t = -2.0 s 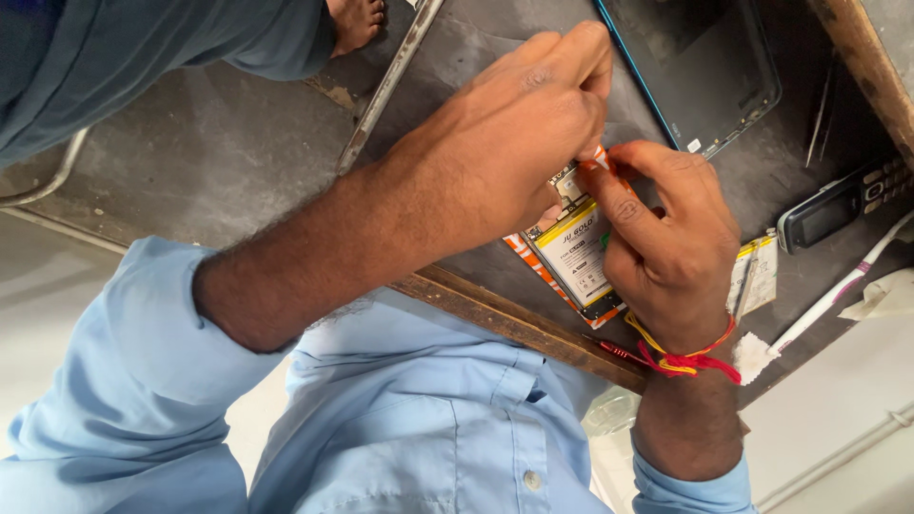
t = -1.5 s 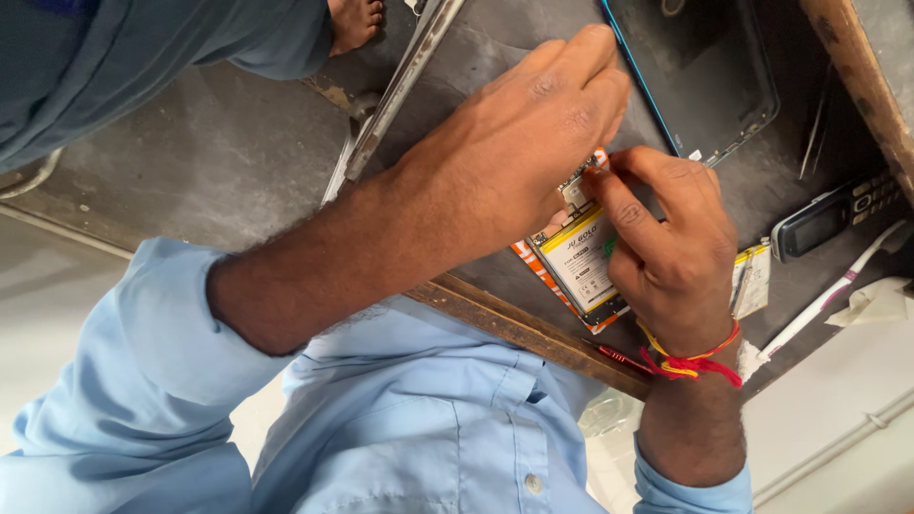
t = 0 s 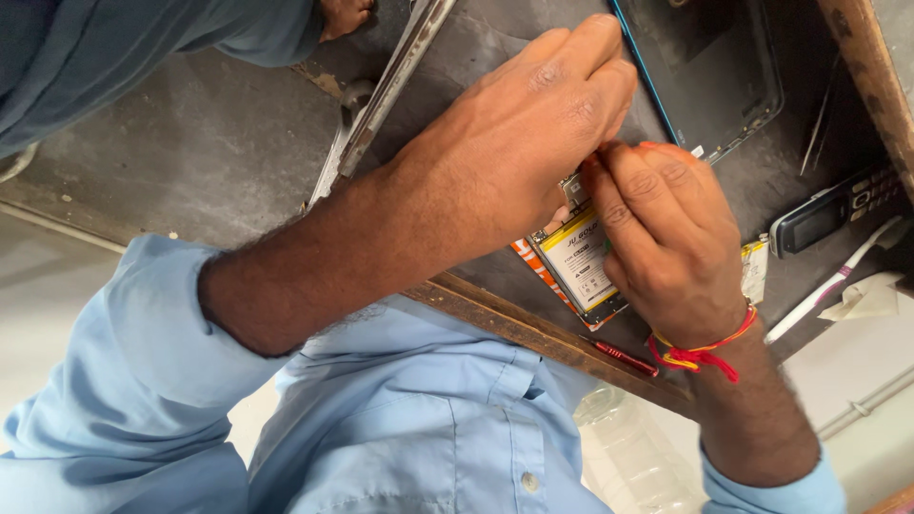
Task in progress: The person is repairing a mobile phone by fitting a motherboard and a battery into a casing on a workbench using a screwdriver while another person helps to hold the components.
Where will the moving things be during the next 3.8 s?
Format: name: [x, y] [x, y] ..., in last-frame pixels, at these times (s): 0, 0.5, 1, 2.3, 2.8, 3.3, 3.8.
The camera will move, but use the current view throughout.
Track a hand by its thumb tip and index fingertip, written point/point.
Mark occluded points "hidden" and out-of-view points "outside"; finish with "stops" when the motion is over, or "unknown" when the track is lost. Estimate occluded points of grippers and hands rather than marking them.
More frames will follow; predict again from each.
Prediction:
open smartphone with battery: [580, 241] [589, 238] [579, 240] [575, 236] [592, 245] [607, 253] [614, 253]
orange and white box: [540, 266] [540, 266] [540, 266] [540, 266] [540, 266] [597, 247] [599, 248]
left hand: [560, 166]/[596, 122] [575, 167]/[604, 123] [573, 147]/[603, 116] [589, 145]/[603, 114] [573, 185]/[612, 129] [606, 145]/[639, 121] [631, 145]/[676, 109]
right hand: [607, 222]/[590, 156] [626, 163]/[622, 147] [607, 162]/[597, 145] [604, 151]/[599, 133] [650, 192]/[659, 165] [567, 305]/[686, 237] [569, 301]/[684, 241]

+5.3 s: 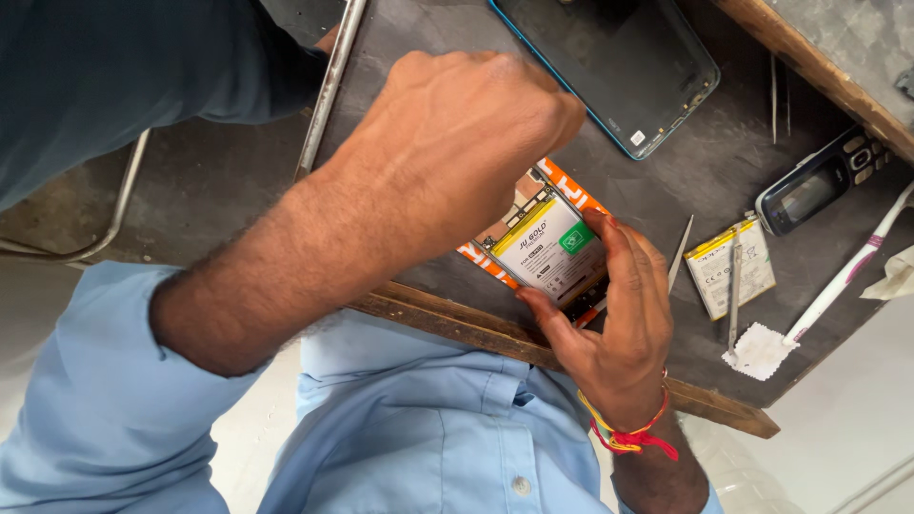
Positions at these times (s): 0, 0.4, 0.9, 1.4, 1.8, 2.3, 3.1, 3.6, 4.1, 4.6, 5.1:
open smartphone with battery: [540, 236] [546, 249] [552, 263] [531, 244] [532, 245] [543, 259] [556, 269] [535, 250] [529, 240] stops
orange and white box: [537, 233] [542, 245] [534, 263] [526, 243] [519, 243] [483, 280] [485, 276] [486, 273] [512, 240] stops
left hand: [512, 151]/[523, 131] [557, 166]/[568, 150] [594, 183]/[585, 176] [492, 215]/[575, 146] [486, 206]/[559, 138] [478, 227]/[564, 152] [508, 214]/[597, 130] [485, 191]/[585, 112] [476, 197]/[548, 94] [479, 196]/[540, 86] [472, 197]/[538, 88]
right hand: [521, 291]/[606, 216] [521, 287]/[602, 215] [520, 290]/[592, 218] [501, 292]/[558, 203] [503, 285]/[551, 199] [491, 284]/[546, 202] [489, 278]/[545, 190] [502, 289]/[564, 193] [493, 282]/[545, 184] [482, 268]/[535, 181] [490, 287]/[544, 170]

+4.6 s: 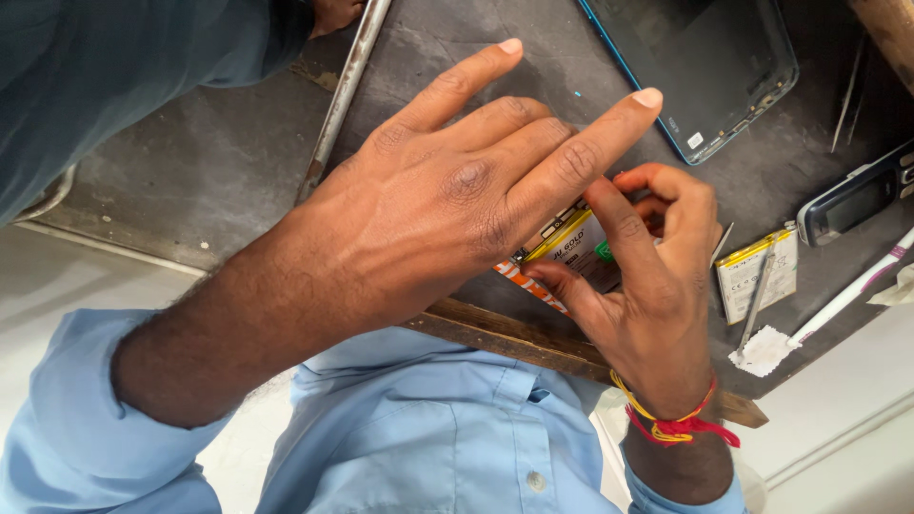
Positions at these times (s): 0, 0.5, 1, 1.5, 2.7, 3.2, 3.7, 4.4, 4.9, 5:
open smartphone with battery: [566, 240] [566, 236] [575, 232] [587, 221] [597, 224] stops
orange and white box: [557, 250] [557, 250] [573, 235] [589, 223] [590, 213] stops
red screwdriver: [667, 407] [667, 407] [667, 407] [667, 407] [667, 407] [667, 407] [642, 394] [677, 365] [676, 289] [629, 250]
left hand: [536, 201]/[640, 94] [529, 202]/[635, 95] [530, 145]/[678, 34] [513, 217]/[567, 73] [579, 404]/[604, 318] [591, 390]/[590, 311] [334, 376]/[360, 275] [393, 253]/[369, 251] [348, 227]/[356, 216] [349, 226]/[357, 210]
right hand: [520, 271]/[588, 184] [527, 291]/[600, 175] [530, 320]/[645, 238] [530, 310]/[682, 239] [728, 368]/[746, 356] [714, 359]/[724, 363] [625, 416]/[659, 393] [692, 389]/[718, 346] [682, 292]/[755, 231] [657, 255]/[710, 219]

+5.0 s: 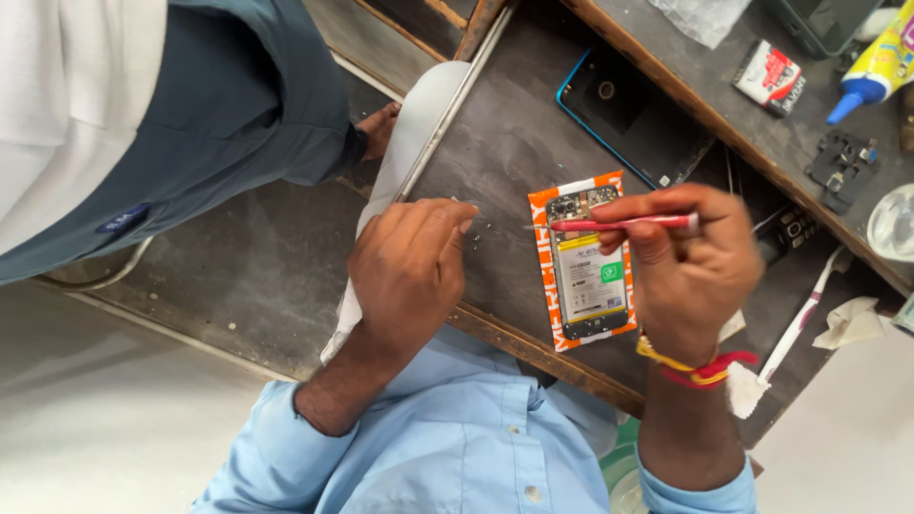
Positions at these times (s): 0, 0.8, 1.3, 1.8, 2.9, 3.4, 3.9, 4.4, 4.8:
open smartphone with battery: [588, 263] [588, 263] [588, 263] [586, 257] [602, 216] [748, 285] stops
red screwdriver: [621, 224] [557, 212] [656, 237] [648, 231] [671, 238] [867, 260] outside [863, 363] [774, 350]
left hand: [458, 222]/[468, 209] [458, 215]/[467, 206] [470, 216]/[474, 202] [551, 190]/[560, 145] [590, 213]/[564, 160] [707, 218]/[778, 196] [727, 248]/[803, 223] [655, 212]/[695, 194] [556, 236]/[583, 235]
right hand: [636, 227]/[658, 210] [580, 210]/[596, 201] [679, 256]/[704, 243] [666, 249]/[688, 238] [709, 252]/[725, 244] [912, 283]/outside outside [905, 398]/[897, 390] [814, 371]/[811, 363]

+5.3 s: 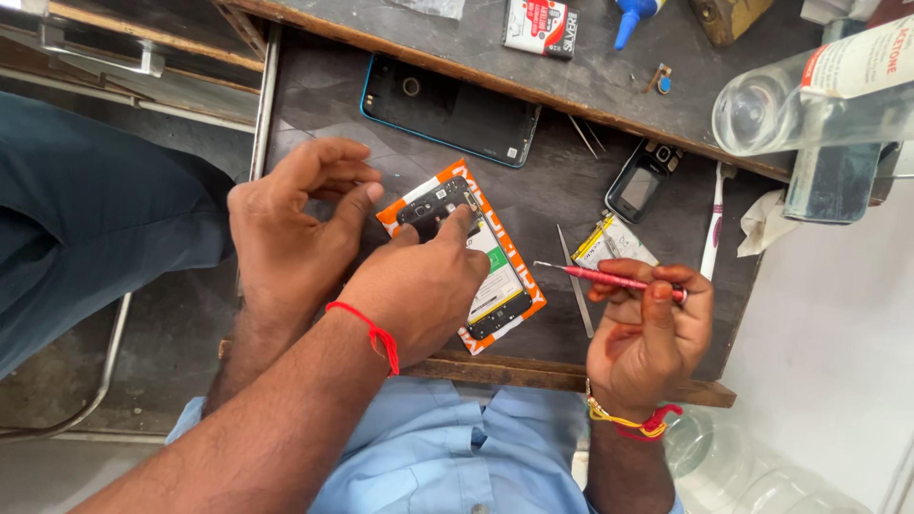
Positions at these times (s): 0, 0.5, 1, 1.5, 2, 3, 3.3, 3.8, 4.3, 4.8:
red screwdriver: [617, 281] [593, 326] [545, 354] [568, 336] [645, 292] [557, 281] [548, 277] [558, 339] hidden hidden
black motherboard cover: [436, 214] [436, 214] [436, 214] [436, 214] [436, 214] [436, 214] [436, 214] [417, 217] [440, 211] [447, 231]
left hand: [440, 306]/[443, 284] [444, 291]/[440, 275] [440, 283]/[459, 265] [443, 278]/[461, 246] [434, 298]/[467, 263] [426, 286]/[495, 249] [409, 263]/[476, 245] [530, 199]/[546, 193] [642, 167]/[637, 148] [610, 134]/[633, 141]
right hand: [665, 287]/[664, 276] [635, 328]/[633, 315] [588, 361]/[587, 339] [606, 339]/[608, 323] [680, 266]/[679, 235] [537, 291]/[555, 273] [542, 295]/[556, 272] [558, 297]/[566, 287] [624, 231]/[632, 240] [573, 282]/[590, 260]

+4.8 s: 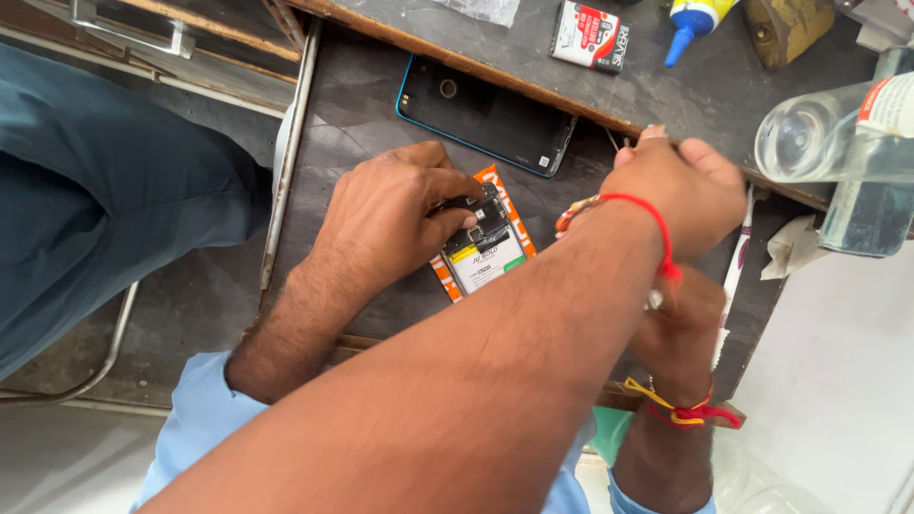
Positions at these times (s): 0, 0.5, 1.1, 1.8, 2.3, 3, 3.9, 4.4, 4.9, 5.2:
black motherboard cover: [478, 218] [481, 214] [477, 213] [480, 233] [485, 225] [343, 150] [377, 156] [380, 155] [409, 199] [386, 174]
left hand: [649, 131]/[672, 139] [508, 261]/[524, 234] [510, 260]/[486, 230] [536, 250]/[514, 246] [500, 269]/[510, 253] [483, 233]/[481, 223] [391, 203]/[352, 129] [391, 199]/[353, 125] [406, 254]/[402, 171] [405, 231]/[379, 150]
right hand: [602, 278]/[622, 257] [493, 291]/[519, 237] [555, 284]/[543, 222] [591, 252]/[603, 228] [597, 249]/[607, 229] [595, 244]/[603, 226] [594, 237]/[600, 223] [591, 237]/[599, 224] [580, 253]/[583, 241] [520, 243]/[509, 224]

